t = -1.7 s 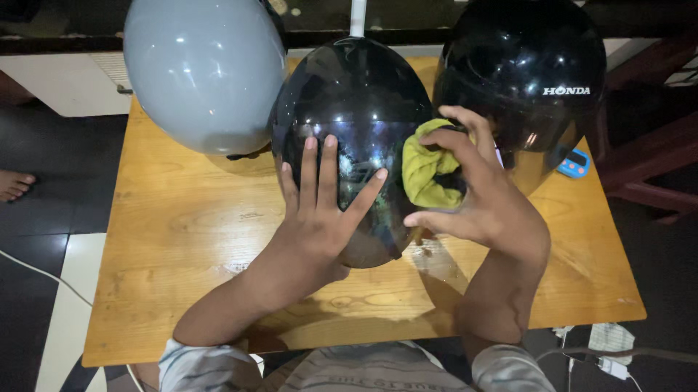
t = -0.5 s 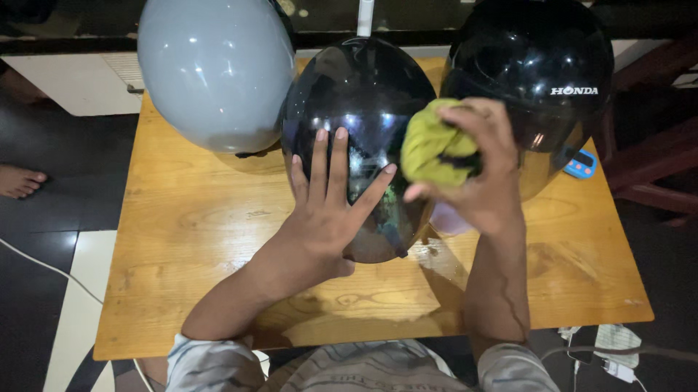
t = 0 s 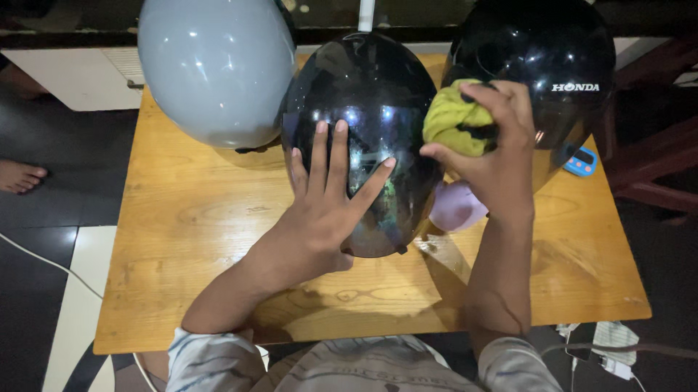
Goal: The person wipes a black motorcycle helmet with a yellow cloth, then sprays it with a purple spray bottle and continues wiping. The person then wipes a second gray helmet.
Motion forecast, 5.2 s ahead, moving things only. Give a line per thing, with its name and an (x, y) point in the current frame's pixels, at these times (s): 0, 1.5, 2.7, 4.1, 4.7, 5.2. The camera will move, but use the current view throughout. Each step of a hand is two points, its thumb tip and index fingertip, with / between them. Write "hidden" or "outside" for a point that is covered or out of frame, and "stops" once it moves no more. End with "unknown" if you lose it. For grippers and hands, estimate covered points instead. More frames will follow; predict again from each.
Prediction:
yellow cloth: (458, 122) (414, 171) (430, 147) (438, 137) (434, 135) (410, 141)
left hand: (355, 260)/(392, 163) (355, 264)/(378, 157) (356, 263)/(379, 156) (350, 256)/(377, 152) (351, 259)/(370, 145) (355, 258)/(367, 136)
right hand: (406, 169)/(452, 100) (398, 198)/(413, 156) (400, 190)/(434, 115) (409, 174)/(422, 118) (417, 159)/(435, 102) (405, 159)/(429, 116)

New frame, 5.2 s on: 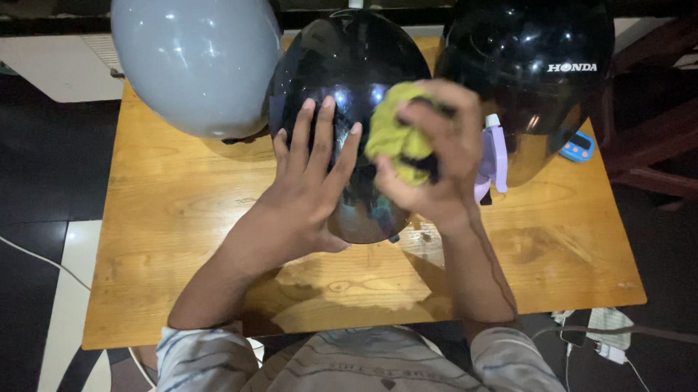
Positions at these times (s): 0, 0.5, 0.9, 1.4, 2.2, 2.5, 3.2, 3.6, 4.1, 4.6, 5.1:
yellow cloth: (404, 133) (396, 156) (383, 171) (389, 162) (400, 147) (450, 105) (390, 163) (395, 156) (387, 174) (408, 145) (431, 134)
right hand: (399, 151)/(422, 106) (386, 170)/(407, 130) (378, 187)/(395, 156) (380, 183)/(389, 151) (401, 170)/(412, 131) (425, 131)/(449, 86) (373, 176)/(392, 147) (371, 179)/(388, 154) (376, 186)/(390, 159) (384, 161)/(407, 140) (403, 149)/(429, 130)

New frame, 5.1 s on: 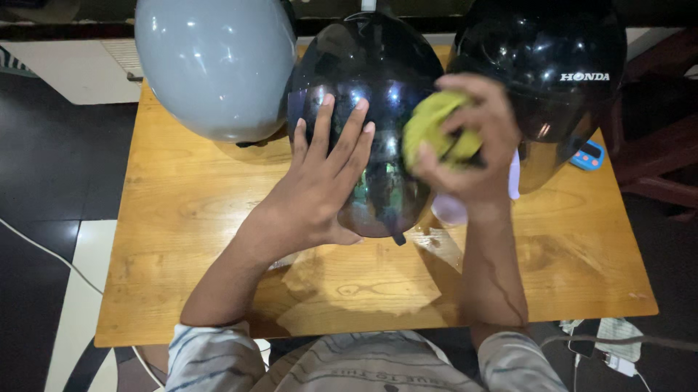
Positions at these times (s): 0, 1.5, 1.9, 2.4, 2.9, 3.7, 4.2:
yellow cloth: (441, 133) (428, 136) (443, 129) (393, 174) (401, 165) (412, 155) (430, 136)
right hand: (412, 148)/(438, 129) (411, 151)/(434, 129) (422, 141)/(442, 122) (391, 176)/(406, 157) (379, 177)/(403, 154) (405, 173)/(417, 146) (400, 159)/(415, 126)

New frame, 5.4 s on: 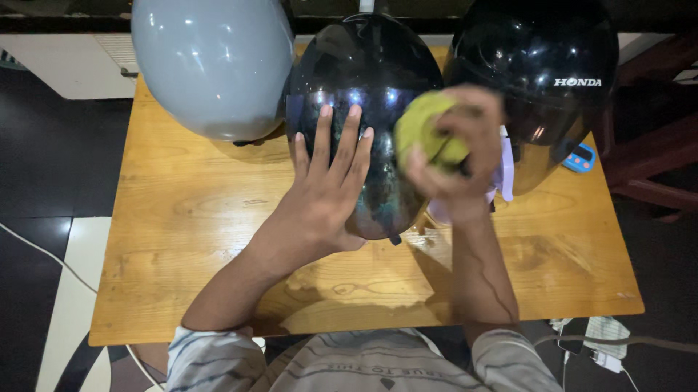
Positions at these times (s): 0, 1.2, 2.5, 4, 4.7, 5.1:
yellow cloth: (432, 133) (436, 125) (449, 171) (463, 167) (423, 201) (429, 197)
left hand: (366, 241)/(368, 131) (365, 243)/(368, 134) (349, 218)/(379, 131) stops
right hand: (405, 147)/(426, 120) (408, 141)/(426, 113) (415, 183)/(444, 168) (427, 176)/(458, 163) (409, 202)/(435, 193) (414, 196)/(441, 186)

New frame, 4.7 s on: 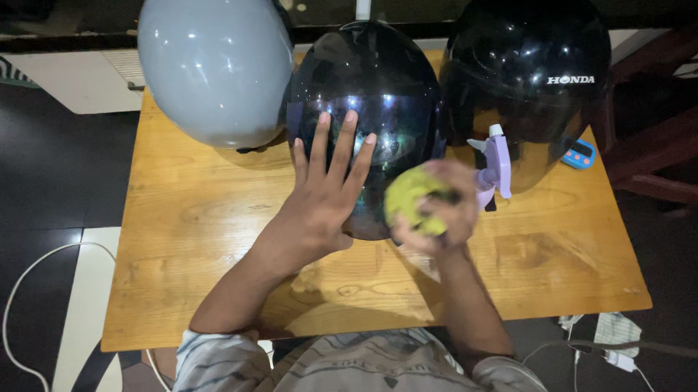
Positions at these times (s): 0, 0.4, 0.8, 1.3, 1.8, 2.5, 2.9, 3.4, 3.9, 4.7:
yellow cloth: (419, 201) (425, 197) (420, 200) (437, 170) (451, 154) (432, 178) (418, 196) (451, 170) stops
right hand: (406, 203)/(431, 193) (411, 197)/(437, 186) (409, 201)/(433, 191) (408, 183)/(431, 165) (418, 169)/(441, 149) (408, 184)/(434, 172) (396, 199)/(426, 186) (421, 183)/(449, 167) (424, 181)/(452, 168) (421, 186)/(447, 173)

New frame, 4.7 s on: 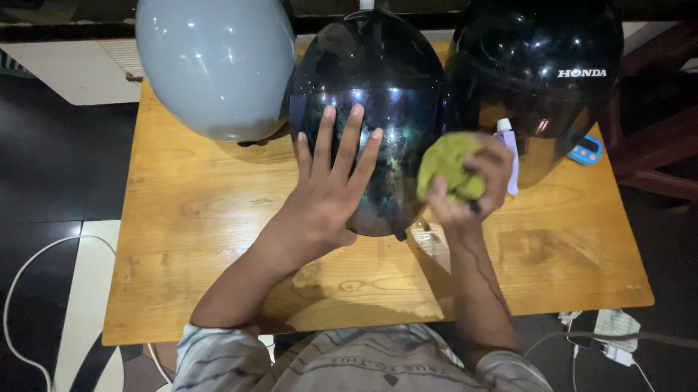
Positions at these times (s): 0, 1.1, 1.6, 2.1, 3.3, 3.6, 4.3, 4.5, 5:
yellow cloth: (452, 169) (435, 123) (449, 108) (419, 131) (420, 130) (446, 110) (446, 109) (403, 144) (400, 154)
left hand: (350, 219)/(378, 133) (352, 227)/(378, 135) (350, 226)/(377, 134) (352, 228)/(376, 135) (361, 238)/(376, 135) (361, 235)/(379, 135) (363, 236)/(377, 133) (366, 235)/(377, 131) (362, 235)/(363, 118)
right hand: (423, 181)/(450, 168) (413, 133)/(437, 110) (417, 123)/(444, 99) (411, 135)/(437, 112) (413, 139)/(435, 114) (417, 124)/(446, 100) (413, 128)/(439, 103) (398, 150)/(419, 126) (384, 159)/(403, 134)

